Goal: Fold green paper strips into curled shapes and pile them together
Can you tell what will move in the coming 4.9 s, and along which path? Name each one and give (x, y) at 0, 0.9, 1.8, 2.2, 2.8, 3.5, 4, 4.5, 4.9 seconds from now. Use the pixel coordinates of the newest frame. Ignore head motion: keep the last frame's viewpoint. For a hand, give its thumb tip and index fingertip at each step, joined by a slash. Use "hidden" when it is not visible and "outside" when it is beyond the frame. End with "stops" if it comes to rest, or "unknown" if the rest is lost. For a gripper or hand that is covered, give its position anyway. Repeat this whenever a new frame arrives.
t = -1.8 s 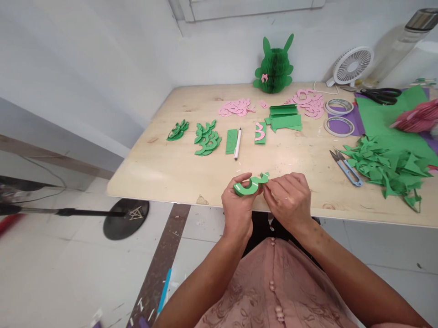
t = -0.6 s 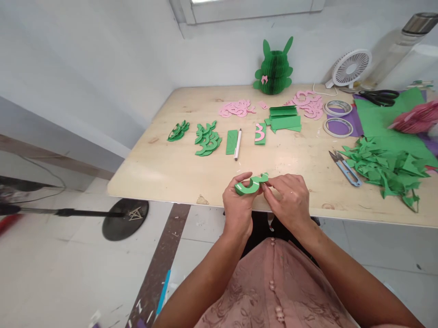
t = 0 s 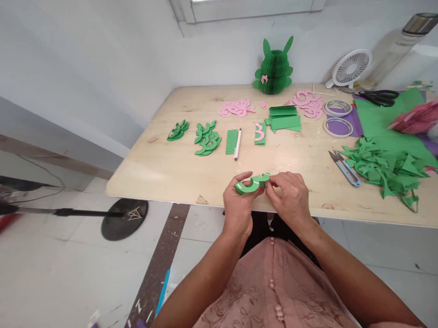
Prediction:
green 3-shaped paper cutout: (253, 187) (262, 181) (266, 188) (259, 181) stops
left hand: (266, 184)/(252, 173) (270, 184)/(262, 183) (270, 189)/(268, 185) (263, 183)/(257, 180) (265, 186)/(260, 180) (263, 186)/(255, 177) stops
right hand: (269, 182)/(269, 188) (274, 184)/(270, 182) (270, 179)/(271, 185) (273, 186)/(270, 188) (269, 194)/(268, 197) stops

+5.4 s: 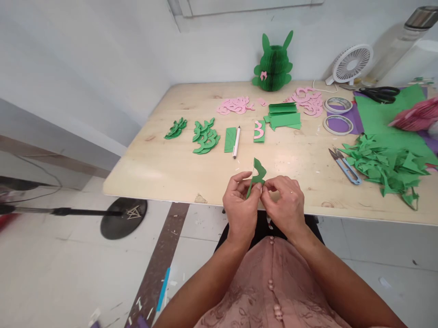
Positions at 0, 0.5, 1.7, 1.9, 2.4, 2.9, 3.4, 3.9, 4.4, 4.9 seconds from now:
left hand: (262, 186)/(252, 175) (263, 185)/(253, 174) (262, 182)/(249, 173) (263, 182)/(251, 173) (262, 195)/(267, 195) (263, 191)/(270, 190) (262, 191)/(270, 194) (259, 189)/(265, 191) (236, 209)/(237, 214) (261, 189)/(261, 189)

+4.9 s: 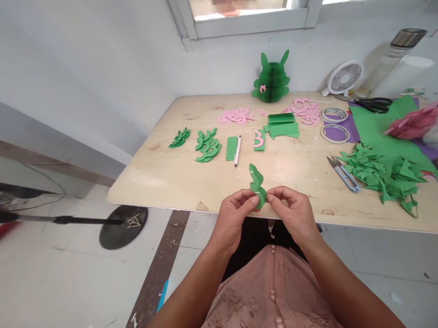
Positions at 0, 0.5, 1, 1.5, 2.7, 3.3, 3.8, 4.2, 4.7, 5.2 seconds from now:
green 3-shaped paper cutout: (258, 186) (256, 187) (256, 187) (257, 193) (255, 201) (259, 192) (260, 189) (262, 184) (263, 183) (268, 182)
left hand: (261, 197)/(261, 196) (263, 197)/(258, 201) (260, 190)/(256, 188) (262, 190)/(255, 195) (250, 182)/(247, 188) (259, 188)/(256, 196) (258, 187)/(258, 195) (266, 197)/(266, 200) (270, 194)/(268, 196) (264, 197)/(268, 193)
right hand: (268, 197)/(265, 199) (270, 198)/(263, 200) (267, 201)/(264, 204) (265, 202)/(263, 207) (263, 210)/(264, 218) (266, 204)/(265, 211) (269, 201)/(266, 207) (271, 195)/(270, 203) (272, 196)/(271, 202) (273, 194)/(271, 198)

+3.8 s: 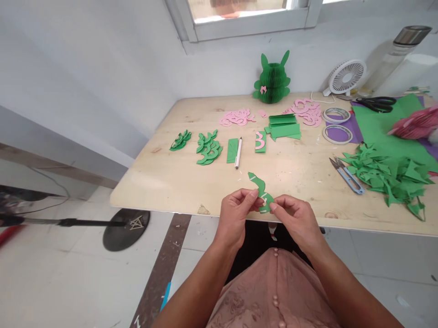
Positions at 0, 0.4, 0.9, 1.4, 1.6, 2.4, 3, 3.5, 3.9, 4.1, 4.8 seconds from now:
green 3-shaped paper cutout: (262, 192) (264, 187) (265, 187) (270, 185) (272, 185) (274, 190) (271, 190) (272, 187) (270, 184) (272, 181) (270, 171)
left hand: (259, 191)/(260, 199) (268, 200)/(268, 203) (272, 198)/(270, 200) (266, 201)/(270, 197) (269, 199)/(273, 196) (266, 202)/(270, 205) (264, 200)/(268, 205) (252, 213)/(253, 222) (259, 209)/(263, 205) (261, 203)/(264, 198) (258, 191)/(263, 188)
right hand: (271, 204)/(268, 211) (273, 199)/(272, 207) (274, 200)/(273, 205) (275, 197)/(273, 202) (276, 200)/(273, 203) (274, 206)/(271, 209) (274, 204)/(271, 207) (277, 196)/(275, 198) (274, 193)/(272, 195) (276, 190)/(273, 191) (272, 182)/(270, 183)

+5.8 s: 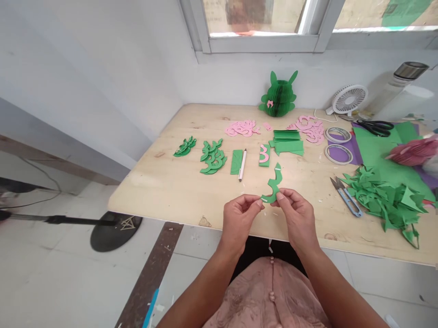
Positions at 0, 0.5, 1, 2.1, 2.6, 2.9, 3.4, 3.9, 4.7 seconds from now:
green 3-shaped paper cutout: (274, 184) (271, 182) (266, 181) (263, 177) (261, 185) (266, 198) (264, 211) (265, 206) (264, 203)
left hand: (264, 201)/(263, 201) (261, 202)/(265, 202) (260, 204)/(264, 203) (257, 198)/(259, 197) (252, 201)/(251, 201) (255, 218)/(254, 217) (264, 214)/(261, 204) (266, 206)/(264, 200) (268, 197)/(266, 201)
right hand: (280, 194)/(277, 193) (268, 203)/(265, 205) (266, 201)/(264, 206) (263, 197)/(260, 201) (283, 196)/(283, 205) (280, 197)/(271, 198) (266, 206)/(265, 214) (293, 193)/(284, 200) (278, 199)/(276, 197)

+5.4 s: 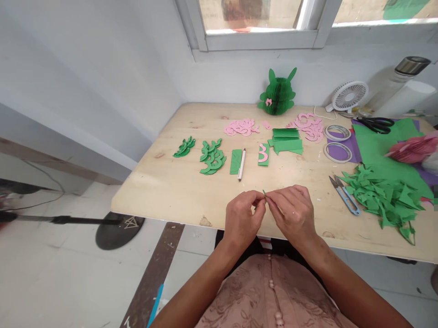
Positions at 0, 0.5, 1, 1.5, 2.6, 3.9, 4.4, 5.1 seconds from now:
green 3-shaped paper cutout: (264, 196) (264, 196) (260, 206) (264, 202) (261, 198) (261, 202) (257, 207) (259, 207)
left hand: (263, 202)/(270, 203) (263, 201)/(268, 203) (264, 198)/(262, 201) (263, 200)/(265, 204) (259, 202)/(265, 204) (259, 201)/(264, 204) (261, 198)/(258, 200) (263, 197)/(260, 199)
right hand: (269, 198)/(266, 200) (270, 197)/(265, 200) (281, 198)/(276, 198) (269, 199)/(266, 199) (266, 197)/(264, 200) (267, 196)/(264, 199) (288, 198)/(287, 202) (267, 206)/(261, 207)

